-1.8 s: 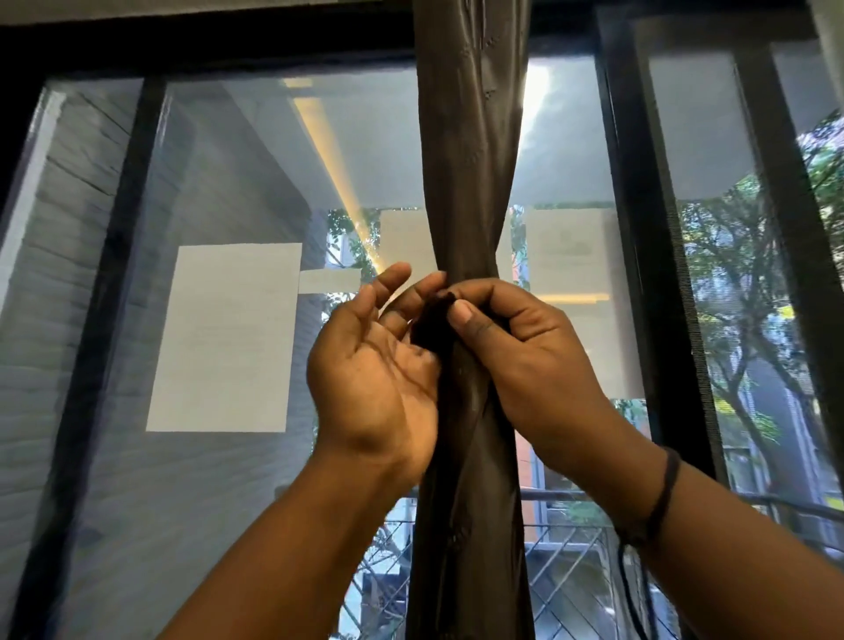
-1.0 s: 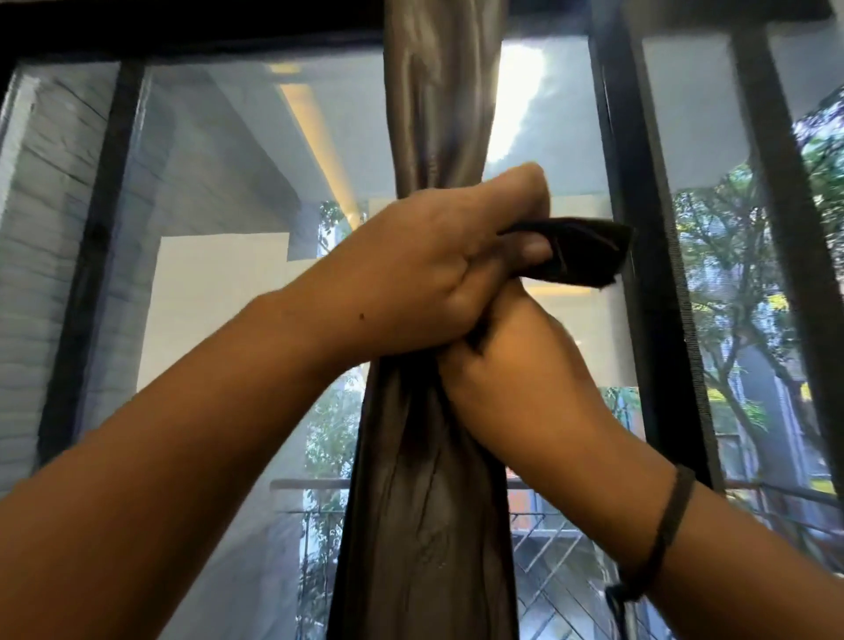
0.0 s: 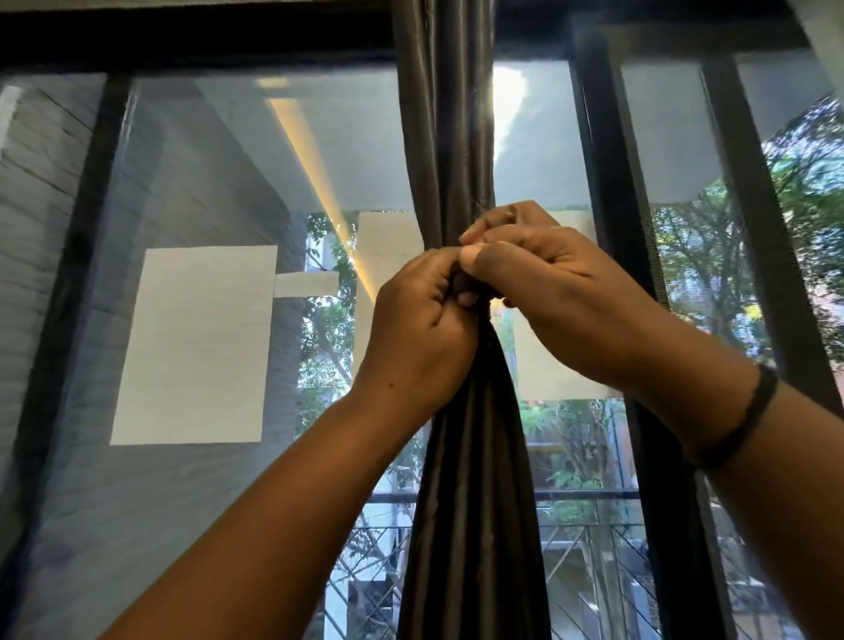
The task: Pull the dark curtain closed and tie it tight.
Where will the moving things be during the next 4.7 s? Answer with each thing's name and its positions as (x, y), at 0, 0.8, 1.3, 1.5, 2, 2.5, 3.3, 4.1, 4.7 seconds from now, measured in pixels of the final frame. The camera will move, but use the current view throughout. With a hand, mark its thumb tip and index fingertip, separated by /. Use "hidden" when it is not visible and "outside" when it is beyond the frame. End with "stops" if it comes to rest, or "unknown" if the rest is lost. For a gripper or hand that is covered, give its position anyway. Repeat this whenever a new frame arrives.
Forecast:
dark brown curtain: (475, 422) (463, 414) (458, 412) (453, 414) (448, 428) (477, 450) (474, 461) (505, 449) (506, 444)
dark brown fabric tie: (466, 280) (449, 282) (461, 280) (457, 287) (444, 293) (445, 287) (475, 290) (458, 284) (458, 305)
left hand: (466, 277)/(485, 280) (429, 243)/(443, 235) (455, 248)/(380, 219) (447, 258)/(404, 222) (451, 327)/(456, 247) (482, 327)/(446, 320) (485, 312)/(464, 321) (470, 317)/(457, 368) (473, 381)/(472, 433)
right hand: (459, 254)/(455, 299) (483, 257)/(467, 232) (449, 296)/(435, 236) (451, 291)/(425, 256) (433, 306)/(449, 321) (452, 317)/(455, 320) (471, 272)/(459, 277) (469, 219)/(458, 221) (498, 258)/(473, 266)

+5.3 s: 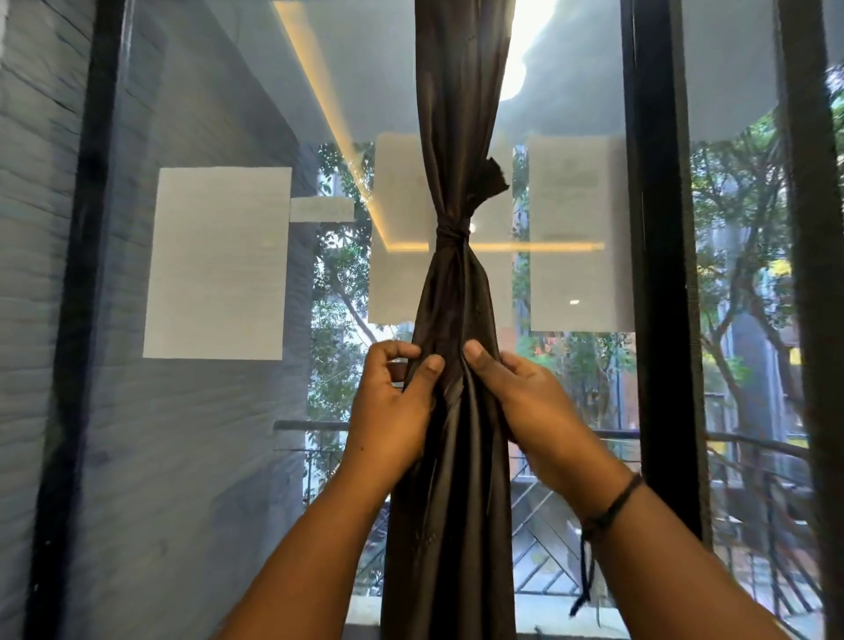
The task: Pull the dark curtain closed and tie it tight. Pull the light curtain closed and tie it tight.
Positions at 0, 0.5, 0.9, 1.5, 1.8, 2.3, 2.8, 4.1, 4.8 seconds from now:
dark brown curtain: (455, 383) (456, 404) (472, 401) (447, 447) (456, 465) (427, 501) outside stops
left hand: (436, 354)/(422, 349) (353, 330)/(364, 339) (400, 335)/(342, 292) (412, 500)/(420, 481) (343, 478)/(354, 450) outside outside outside outside
right hand: (462, 348)/(450, 367) (562, 328)/(529, 364) (626, 282)/(636, 347) (475, 510)/(463, 509) (562, 461)/(559, 453) outside outside outside outside

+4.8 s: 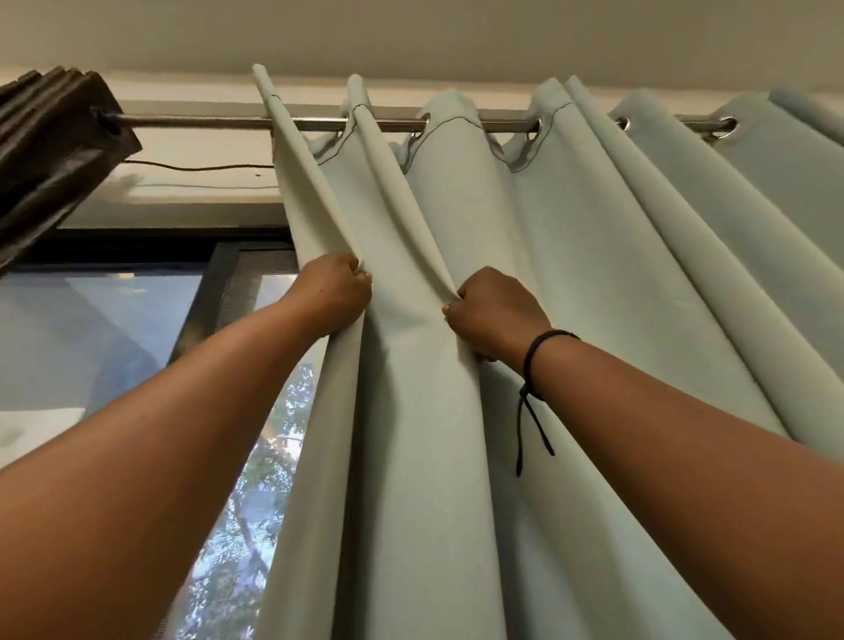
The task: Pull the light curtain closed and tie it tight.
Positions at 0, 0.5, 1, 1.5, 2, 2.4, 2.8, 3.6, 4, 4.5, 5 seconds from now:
light grey-green curtain: (462, 369) (479, 392) (410, 376) (352, 386) (430, 374) (469, 352) (357, 375) (396, 400) (513, 381) (429, 438) (383, 506)
left hand: (362, 269)/(357, 291) (439, 255)/(437, 271) (314, 306)/(315, 293) (254, 287)/(257, 320) (376, 320)/(339, 294) (400, 323)/(386, 309) (306, 312)/(299, 324) (386, 337)/(390, 322) (532, 314)/(520, 313) (456, 408)/(445, 386) (372, 499)/(374, 453)
right hand: (464, 310)/(470, 316) (436, 299)/(448, 327) (478, 323)/(546, 264) (264, 241)/(277, 243) (416, 267)/(446, 264) (583, 296)/(606, 275) (311, 263)/(316, 266) (375, 309)/(371, 329) (539, 307)/(542, 340) (447, 380)/(471, 408) (379, 470)/(400, 415)

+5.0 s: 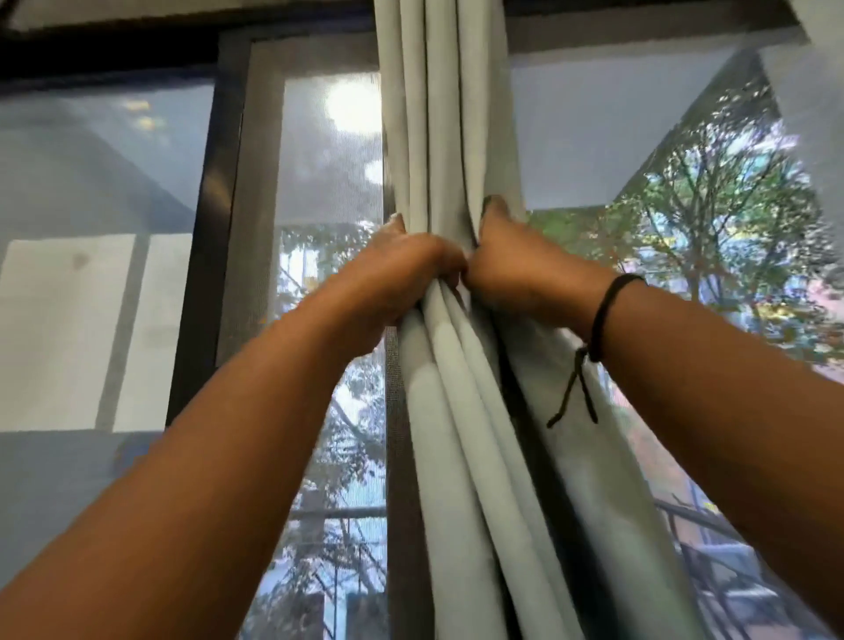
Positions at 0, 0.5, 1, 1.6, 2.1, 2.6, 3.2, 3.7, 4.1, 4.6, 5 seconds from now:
light grey-green curtain: (455, 317) (440, 432) (510, 456) (749, 582) (614, 572) (400, 493) (323, 509) (362, 526) (394, 538) (538, 577) outside
left hand: (461, 280)/(455, 241) (417, 357)/(420, 303) (468, 532)/(473, 522) outside outside outside outside outside outside outside outside
right hand: (461, 261)/(481, 205) (419, 353)/(412, 326) (568, 433)/(548, 420) outside outside outside outside outside outside outside outside

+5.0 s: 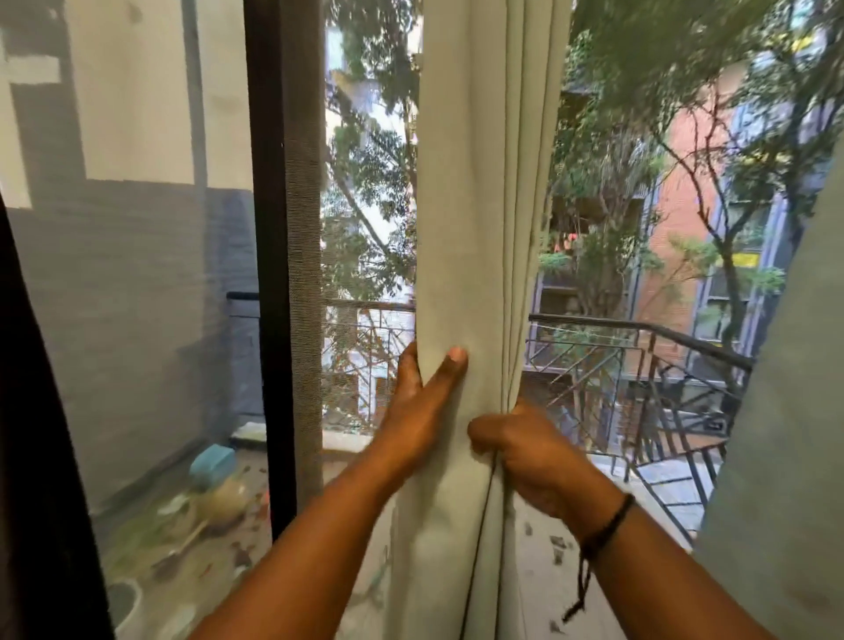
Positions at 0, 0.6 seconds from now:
light grey-green curtain: (472, 290) (448, 315)
left hand: (462, 352)/(430, 328) (462, 503)/(396, 419)
right hand: (467, 439)/(449, 421) (430, 490)/(415, 470)

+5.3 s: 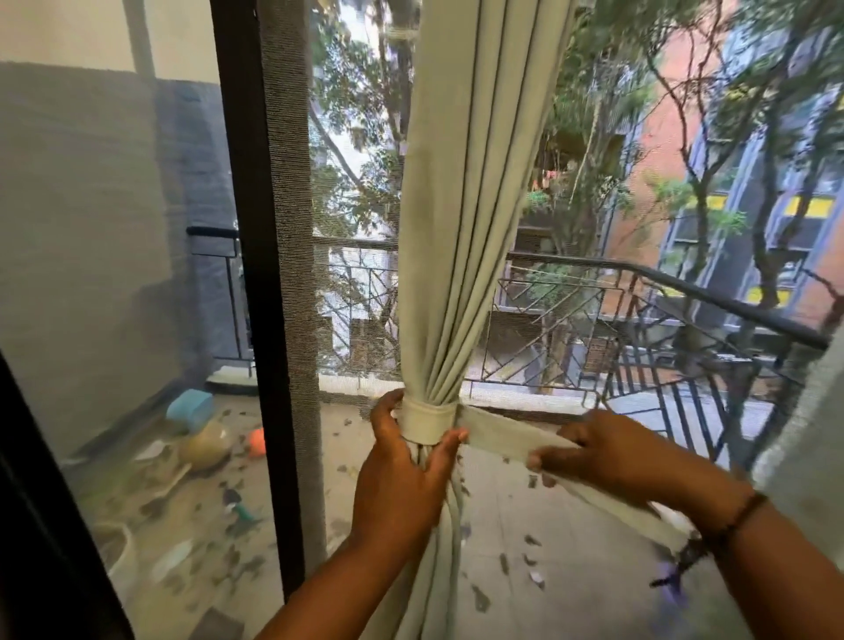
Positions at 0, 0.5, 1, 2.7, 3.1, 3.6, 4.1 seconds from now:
light grey-green curtain: (459, 277) (507, 263) (472, 233) (482, 261) (455, 271) (464, 259) (504, 256)
light grey-green fabric tie: (475, 428) (464, 432) (451, 436) (440, 429) (416, 460) (403, 442) (451, 448)
right hand: (521, 453)/(553, 477) (385, 444)/(399, 473) (447, 417)/(472, 435) (461, 397)/(456, 375) (430, 398)/(439, 369) (406, 443)/(413, 396) (450, 453)/(443, 438)

